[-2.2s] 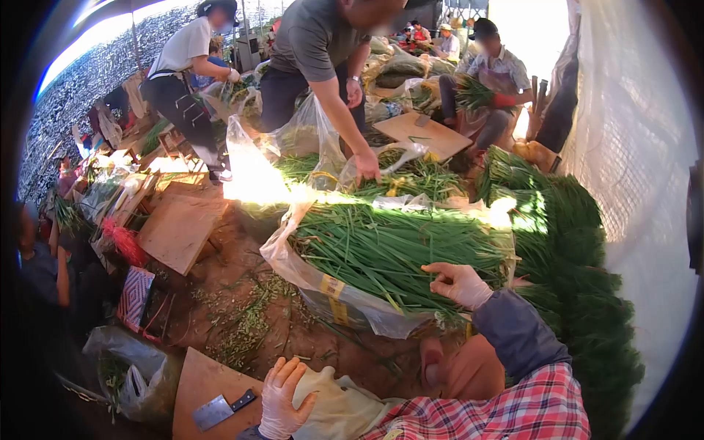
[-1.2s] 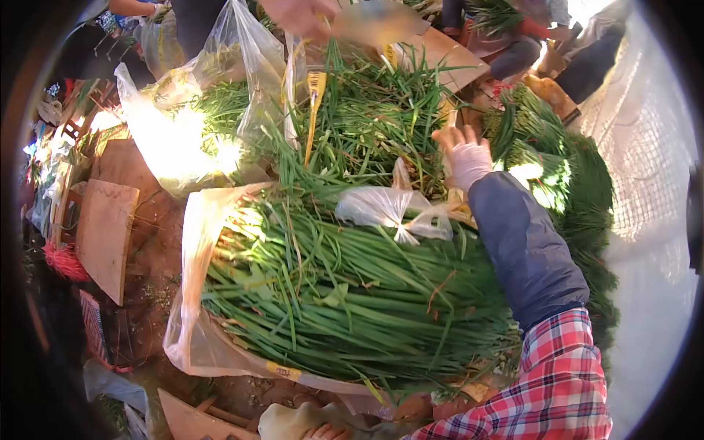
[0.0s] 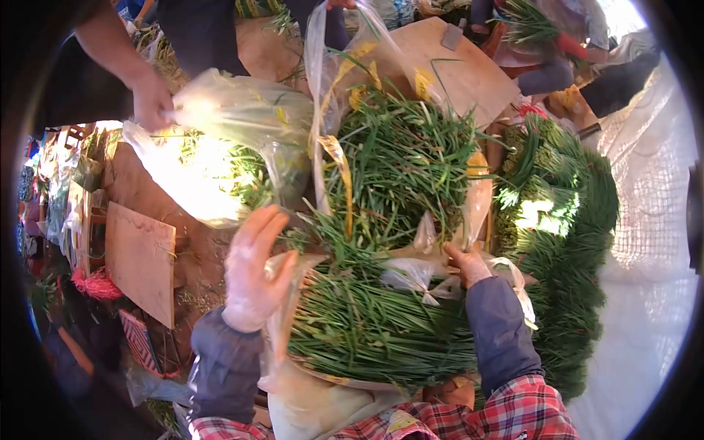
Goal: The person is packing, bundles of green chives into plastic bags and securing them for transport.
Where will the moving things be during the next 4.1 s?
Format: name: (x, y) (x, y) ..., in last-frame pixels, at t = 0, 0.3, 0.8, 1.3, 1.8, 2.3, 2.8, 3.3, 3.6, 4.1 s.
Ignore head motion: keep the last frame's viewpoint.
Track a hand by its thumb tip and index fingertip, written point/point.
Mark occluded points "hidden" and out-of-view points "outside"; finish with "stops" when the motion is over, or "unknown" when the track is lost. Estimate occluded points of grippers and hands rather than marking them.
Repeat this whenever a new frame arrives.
clear plastic bag of loose chive scraps: (401, 170) (397, 158) (375, 154) (372, 157) (374, 160) (379, 160) (382, 165) (393, 174) (388, 157) (418, 139)
left hand: (291, 253)/(283, 216) (342, 218)/(327, 180) (285, 118)/(262, 105) (305, 137)/(311, 131) (355, 230)/(360, 228) (329, 94)/(303, 58) (389, 181)/(386, 171) (406, 268)/(414, 249) (319, 180)/(325, 142) (358, 133)/(361, 125)
right hand: (448, 240)/(451, 241) (421, 226)/(427, 231) (440, 243)/(436, 244) (449, 224)/(444, 221) (400, 195)/(398, 197) (434, 226)/(428, 229) (421, 237)/(417, 234) (408, 212)/(408, 214) (444, 178)/(443, 180) (536, 161)/(531, 158)

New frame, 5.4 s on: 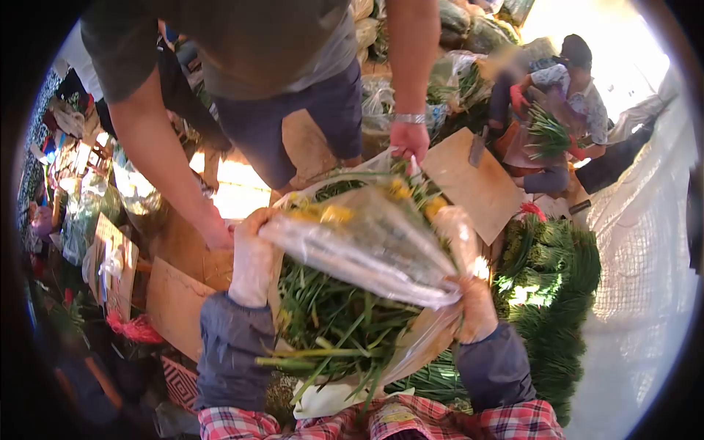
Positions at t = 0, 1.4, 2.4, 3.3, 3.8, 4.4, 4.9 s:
large chive bundle in yellow-taped plastic wrap: (435, 379) (435, 379) (435, 379) (435, 379) (435, 379) (435, 262) (421, 276)
clear plastic bag of loose chive scraps: (357, 280) (324, 265) (305, 222) (275, 217) (341, 196) stops
left hand: (283, 229)/(286, 222) (288, 322)/(286, 310) (309, 279)/(302, 268) (286, 279)/(282, 274) (350, 312)/(351, 302) (410, 221)/(405, 215) (420, 256)/(419, 251)
right hand: (452, 272)/(446, 271) (291, 137)/(279, 143) (404, 275)/(392, 280) (324, 272)/(323, 268) (444, 284)/(450, 273) (444, 234)/(443, 229) (419, 246)/(422, 241)

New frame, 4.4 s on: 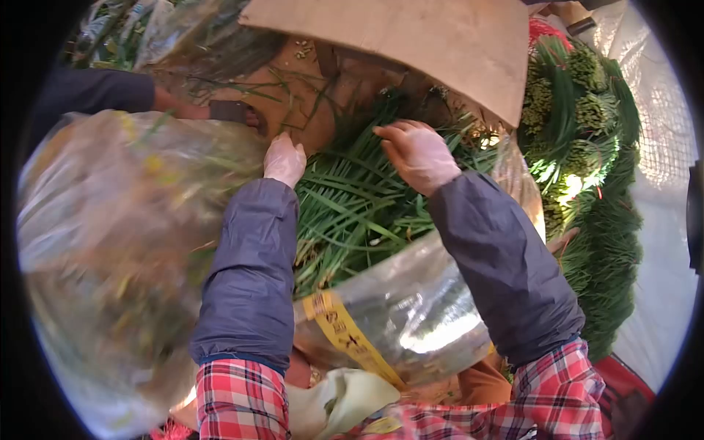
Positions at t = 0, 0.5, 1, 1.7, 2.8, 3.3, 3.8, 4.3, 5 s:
large chive bundle in yellow-taped plastic wrap: (391, 247) (401, 248) (419, 283) (471, 348) (458, 388) (460, 391) (453, 384) (466, 393) (459, 387)
left hand: (303, 146)/(289, 138) (360, 210)/(357, 194) (397, 292)/(393, 261) (495, 353)/(470, 347) outside (479, 438)/(477, 437) outside outside outside/(486, 434)
right hand: (386, 145)/(381, 132) (359, 170)/(363, 154) (412, 225)/(431, 219) (523, 376)/(534, 359) outside/(504, 432) (575, 407)/(600, 381) (564, 382)/(563, 377) (564, 412)/(565, 406) (607, 380)/(624, 365)

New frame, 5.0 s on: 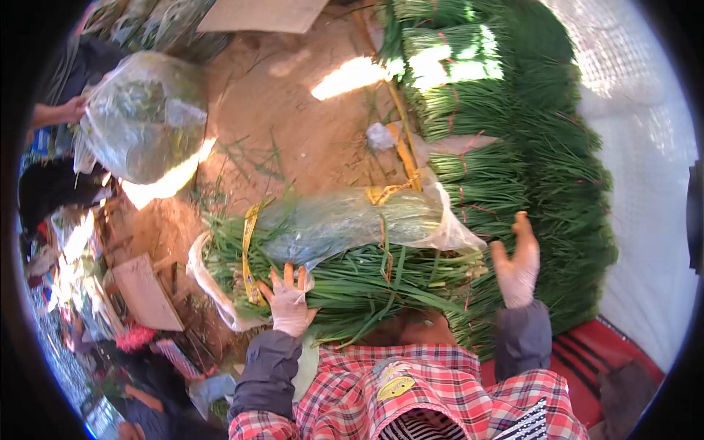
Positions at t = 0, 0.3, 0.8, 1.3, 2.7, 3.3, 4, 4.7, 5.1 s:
large chive bundle in yellow-taped plastic wrap: (336, 264) (319, 259) (289, 274) (296, 277) (337, 296) (317, 291) (317, 260) (325, 306) (328, 311)
left hand: (318, 311)/(302, 269) (313, 310)/(302, 271) (321, 388)/(303, 372) (327, 383)/(321, 376) (346, 419)/(346, 412) (376, 300)/(378, 294) (352, 299)/(354, 291) (331, 343)/(333, 329) (297, 317)/(299, 305)
right hand: (499, 242)/(523, 214) (320, 322)/(300, 271) (340, 303)/(307, 264) (341, 300)/(306, 268) (338, 302)/(319, 269) (336, 295)/(319, 264) (338, 303)/(323, 274) (339, 312)/(323, 276) (325, 312)/(319, 280)

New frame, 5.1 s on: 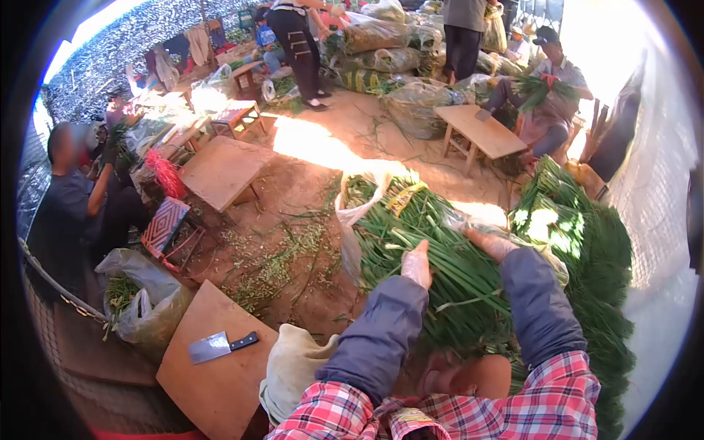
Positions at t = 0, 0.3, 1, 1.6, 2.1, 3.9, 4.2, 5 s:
large chive bundle in yellow-taped plastic wrap: (445, 258) (447, 261) (442, 262) (442, 255) (444, 256) (431, 257) (434, 265) (457, 265)
left hand: (424, 239)/(427, 239) (429, 229)/(436, 230) (429, 283)/(442, 284) (414, 271)/(407, 248) (357, 226)/(352, 212) (323, 186)/(327, 187) (313, 222)/(309, 220) (435, 285)/(445, 235)
right hand: (464, 236)/(460, 231) (447, 286)/(459, 244) (454, 273)/(460, 249) (445, 297)/(460, 253) (445, 296)/(459, 249) (449, 303)/(452, 260) (451, 302)/(452, 262) (481, 293)/(478, 267)

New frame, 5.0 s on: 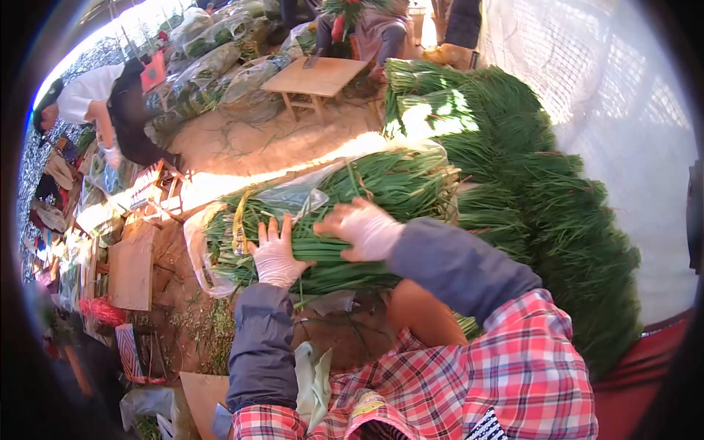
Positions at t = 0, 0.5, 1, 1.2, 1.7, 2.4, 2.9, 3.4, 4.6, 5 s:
a few loose chive stalks: hidden hidden hidden (447, 264) (455, 268) (668, 180) hidden (194, 293) (219, 342) (219, 342)
left hand: (311, 263)/(286, 215) (303, 246)/(284, 216) (310, 254)/(285, 210) (311, 278)/(291, 214) (302, 284)/(293, 221) (298, 274)/(290, 221) (283, 256)/(288, 224) (279, 254)/(275, 232) (296, 257)/(287, 235) (285, 264)/(279, 246)
right hand: (347, 249)/(325, 228) (445, 216)/(456, 193) (440, 266)/(444, 235) (443, 285)/(444, 274) (464, 276)/(468, 269) (688, 166)/(687, 174) unknown

